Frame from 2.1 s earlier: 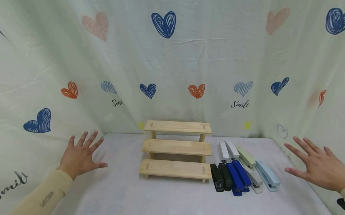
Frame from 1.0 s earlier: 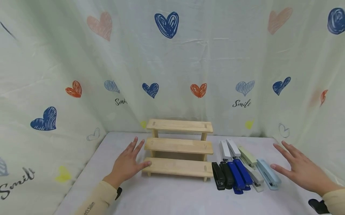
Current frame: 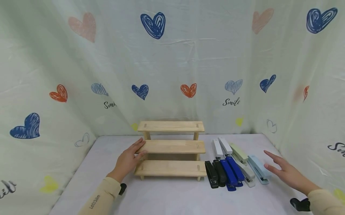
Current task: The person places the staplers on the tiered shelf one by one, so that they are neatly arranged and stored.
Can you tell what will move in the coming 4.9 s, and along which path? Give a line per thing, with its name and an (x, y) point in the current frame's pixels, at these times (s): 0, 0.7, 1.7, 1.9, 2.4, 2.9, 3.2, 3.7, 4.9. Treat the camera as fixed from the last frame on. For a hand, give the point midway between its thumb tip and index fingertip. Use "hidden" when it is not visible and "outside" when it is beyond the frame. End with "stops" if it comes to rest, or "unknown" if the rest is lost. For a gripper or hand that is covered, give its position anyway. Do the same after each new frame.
light blue stapler: (259, 168) (259, 169) (260, 169) (262, 165) (254, 146) (214, 124) (178, 119) (149, 124) (148, 123)
right hand: (265, 159) (259, 170) (261, 171) (262, 167) (254, 147) (212, 125) (175, 118) (144, 119) (141, 121)

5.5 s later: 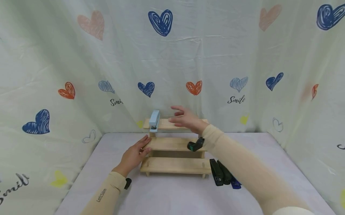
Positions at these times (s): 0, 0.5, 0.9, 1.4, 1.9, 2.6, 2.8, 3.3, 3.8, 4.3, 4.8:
right hand: (169, 115) (244, 143) (254, 160) (250, 168) (250, 169) (250, 170) (250, 170) (250, 171) (251, 171) (251, 172) (258, 174)

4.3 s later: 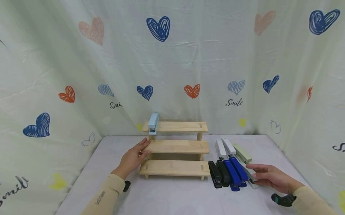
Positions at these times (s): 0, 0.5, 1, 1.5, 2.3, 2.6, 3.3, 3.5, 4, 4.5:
light gray stapler: (249, 173) (253, 176) (260, 171) (221, 135) (172, 124) stops
right hand: (250, 174) (256, 176) (263, 171) (221, 134) (168, 120) (168, 120) (168, 120) (168, 120) (168, 120) (172, 120)

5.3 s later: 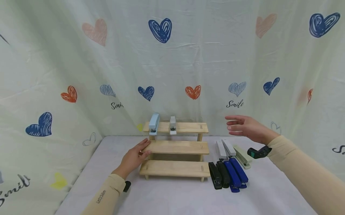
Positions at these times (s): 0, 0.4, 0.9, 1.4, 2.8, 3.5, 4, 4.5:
right hand: (226, 123) (244, 140) (252, 151) (248, 157) (242, 156) (241, 156) (242, 157) (245, 156)

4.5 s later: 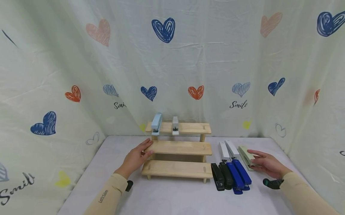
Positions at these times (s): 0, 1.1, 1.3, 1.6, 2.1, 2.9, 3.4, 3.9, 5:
pale green stapler: (247, 158) (254, 144) (248, 136) (231, 128) (207, 123) (197, 124) stops
right hand: (249, 157) (256, 142) (250, 135) (233, 126) (207, 121) (196, 121) (196, 121) (196, 121) (206, 122)

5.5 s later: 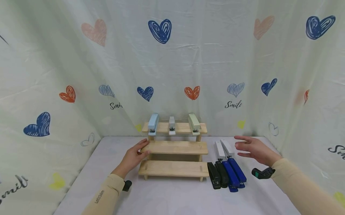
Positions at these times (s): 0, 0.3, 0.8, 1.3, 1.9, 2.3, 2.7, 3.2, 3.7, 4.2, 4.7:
dark blue stapler: (237, 171) (237, 171) (237, 171) (237, 171) (237, 172) (237, 172) (237, 172) (238, 172) (246, 167) (237, 157) (222, 155)
right hand: (234, 143) (239, 160) (237, 167) (237, 168) (237, 168) (237, 168) (237, 169) (239, 169) (247, 163) (237, 152) (221, 150)

